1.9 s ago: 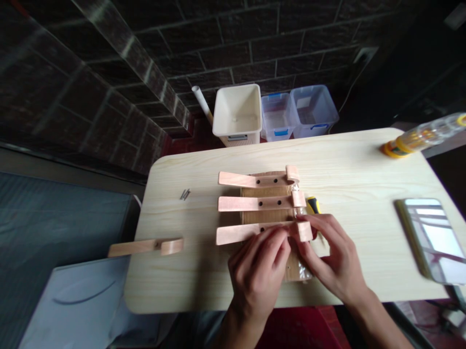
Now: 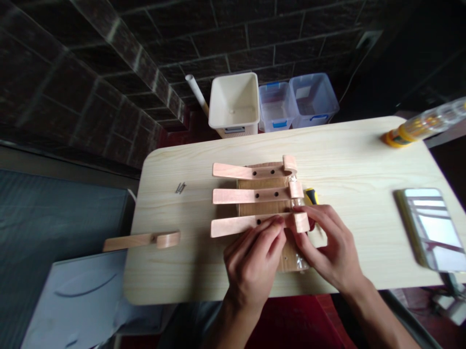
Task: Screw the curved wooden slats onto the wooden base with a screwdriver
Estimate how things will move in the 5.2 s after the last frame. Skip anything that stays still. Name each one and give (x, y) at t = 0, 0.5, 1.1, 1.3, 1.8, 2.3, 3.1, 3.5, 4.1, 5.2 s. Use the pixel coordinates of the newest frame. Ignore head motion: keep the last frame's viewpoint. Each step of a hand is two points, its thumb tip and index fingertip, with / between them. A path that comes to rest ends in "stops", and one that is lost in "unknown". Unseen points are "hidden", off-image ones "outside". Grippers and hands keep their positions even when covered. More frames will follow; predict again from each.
brown base block with curved slats attached: (268, 207) (268, 207) (268, 207) (268, 207) (268, 207) (268, 207) (268, 207) (270, 212) hidden (271, 223)
curved wooden slat: (255, 222) (255, 221) (255, 222) (255, 222) (256, 223) (254, 222) (252, 226) (255, 220) hidden (280, 254)
yellow and black screwdriver: (312, 198) (312, 198) (312, 198) (312, 198) (315, 204) (462, 177) (364, 195) (347, 215) (358, 279) (355, 189)
left hand: (277, 228)/(286, 224) (278, 226)/(276, 217) (278, 227)/(278, 222) (278, 227)/(280, 223) (278, 227)/(278, 223) (278, 228)/(280, 224) (277, 243)/(267, 233) (207, 217)/(204, 206) unknown
right hand: (299, 231)/(296, 210) (298, 231)/(296, 210) (298, 230)/(296, 210) (298, 235)/(299, 209) (308, 208)/(322, 210) (423, 204)/(436, 168) (331, 206)/(327, 192) (326, 220)/(332, 236) (346, 285)/(325, 242) (332, 187)/(330, 200)

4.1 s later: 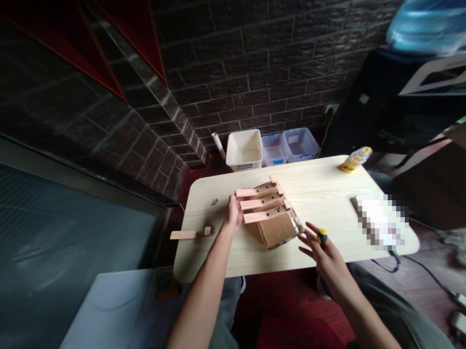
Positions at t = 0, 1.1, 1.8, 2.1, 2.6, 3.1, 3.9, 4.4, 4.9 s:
brown base block with curved slats attached: hidden (273, 215) (273, 219) (275, 224) stops
curved wooden slat: hidden (277, 219) (279, 224) (281, 228) (280, 227) (282, 228) (282, 229) stops
yellow and black screwdriver: (322, 238) (317, 192) (307, 209) (310, 214) (309, 202) (300, 209) (300, 211) (292, 224) (291, 225)
right hand: (310, 232)/(305, 223) (303, 190)/(307, 200) (295, 211)/(307, 221) (299, 216)/(313, 226) (293, 205)/(296, 201) (288, 207)/(286, 203) (290, 207)/(288, 205) (281, 220)/(275, 206) (281, 223)/(276, 210)

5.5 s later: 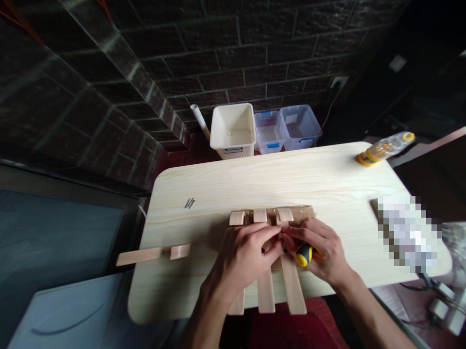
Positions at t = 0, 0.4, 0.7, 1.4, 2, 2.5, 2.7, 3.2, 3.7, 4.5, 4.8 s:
yellow and black screwdriver: (304, 254) (303, 249) (303, 248) (302, 247) (340, 249) (346, 232) (337, 230) (318, 242) (321, 241) (300, 239) (300, 234)
left hand: (277, 242)/(284, 233) (280, 241)/(285, 229) (279, 235)/(285, 230) stops
right hand: (288, 242)/(282, 233) (292, 236)/(286, 226) (291, 234)/(283, 226) (289, 235)/(283, 227) (317, 224)/(309, 219) (312, 219)/(319, 229) (303, 224)/(313, 231) (291, 235)/(301, 243) (293, 236)/(301, 241) (299, 269)/(280, 220) (292, 252)/(283, 214)

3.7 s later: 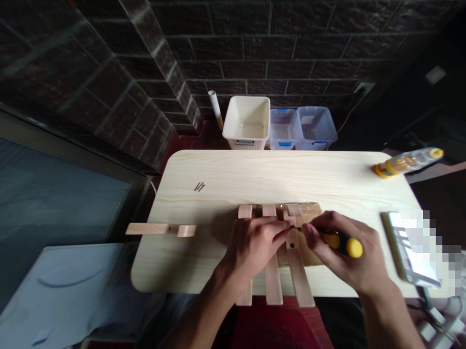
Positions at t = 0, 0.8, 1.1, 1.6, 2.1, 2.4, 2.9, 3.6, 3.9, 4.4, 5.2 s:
yellow and black screwdriver: (335, 241) (317, 235) (315, 231) (307, 224) (309, 231) (314, 232) (302, 229) (311, 236) (310, 236) (314, 235) (313, 233)
right hand: (305, 232)/(314, 238) (314, 263)/(294, 214) (305, 247)/(299, 209) (302, 235)/(313, 206) (324, 254)/(309, 228) (323, 256)/(317, 234) (314, 259)/(289, 244) (339, 268)/(310, 252) (329, 265)/(307, 246) (337, 262)/(314, 237) (330, 260)/(313, 234)

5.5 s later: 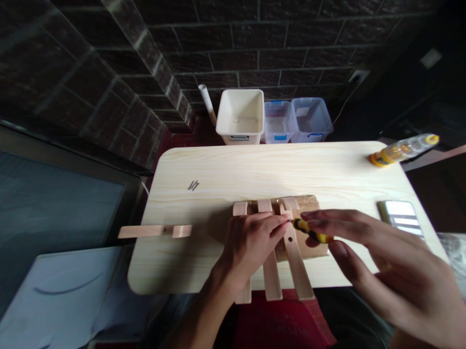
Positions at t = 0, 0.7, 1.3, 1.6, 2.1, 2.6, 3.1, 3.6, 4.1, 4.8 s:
right hand: (331, 256)/(312, 234) (323, 255)/(310, 233) (323, 250)/(305, 232) (325, 249)/(309, 230) (327, 246)/(311, 225) (325, 247)/(309, 226) (330, 248)/(318, 227) (326, 247)/(315, 228) (321, 248)/(319, 225) (331, 248)/(320, 228)

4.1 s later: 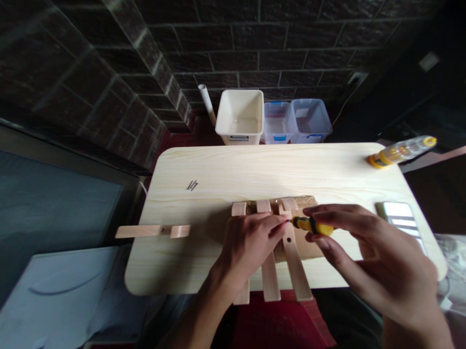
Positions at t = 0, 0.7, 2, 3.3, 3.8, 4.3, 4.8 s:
right hand: (320, 248)/(318, 225) (329, 248)/(318, 228) (328, 249)/(318, 226) (320, 245)/(309, 225) (319, 240)/(304, 221) (316, 240)/(303, 231) (320, 244)/(305, 226)

